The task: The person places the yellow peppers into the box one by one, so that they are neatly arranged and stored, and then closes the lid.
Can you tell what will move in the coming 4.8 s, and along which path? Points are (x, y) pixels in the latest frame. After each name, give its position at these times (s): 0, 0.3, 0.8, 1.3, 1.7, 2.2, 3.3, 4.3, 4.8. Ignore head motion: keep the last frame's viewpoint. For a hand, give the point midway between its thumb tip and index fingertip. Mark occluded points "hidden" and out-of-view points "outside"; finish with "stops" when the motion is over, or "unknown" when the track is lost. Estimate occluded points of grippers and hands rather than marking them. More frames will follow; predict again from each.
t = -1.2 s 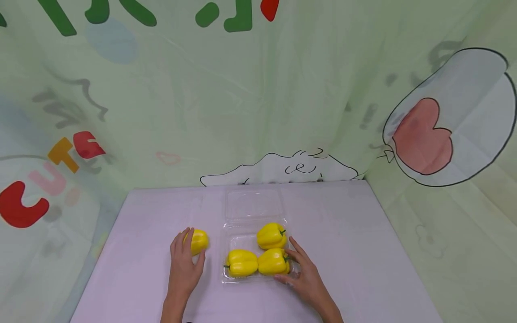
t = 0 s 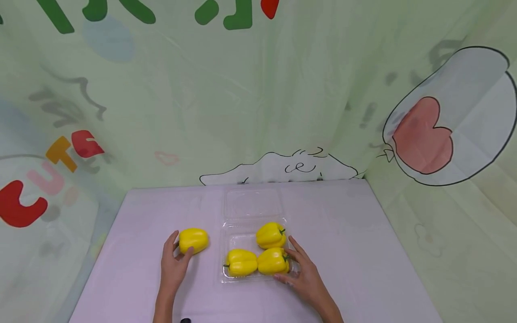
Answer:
yellow bell pepper: (194, 240) (195, 239) (195, 240) (195, 240) (201, 236) (219, 233) (240, 235) stops
left hand: (198, 239) (198, 239) (199, 240) (199, 239) (206, 235) (224, 232) (248, 234) stops

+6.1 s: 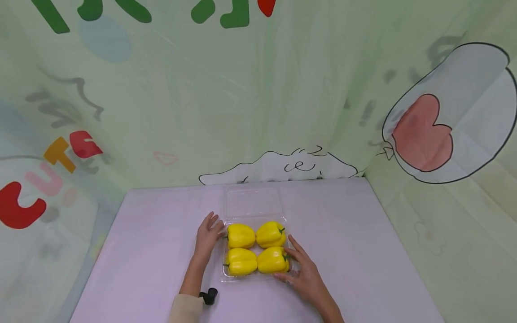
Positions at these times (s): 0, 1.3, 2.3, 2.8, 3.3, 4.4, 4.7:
clear plastic box with hinged lid: (254, 238) (256, 240) (257, 245) (257, 248) stops
left hand: (230, 216) (237, 213) (232, 225) (228, 243) (237, 260) stops
right hand: (288, 259) (289, 260) (289, 260) (289, 261) (289, 262) (304, 271) (304, 275)

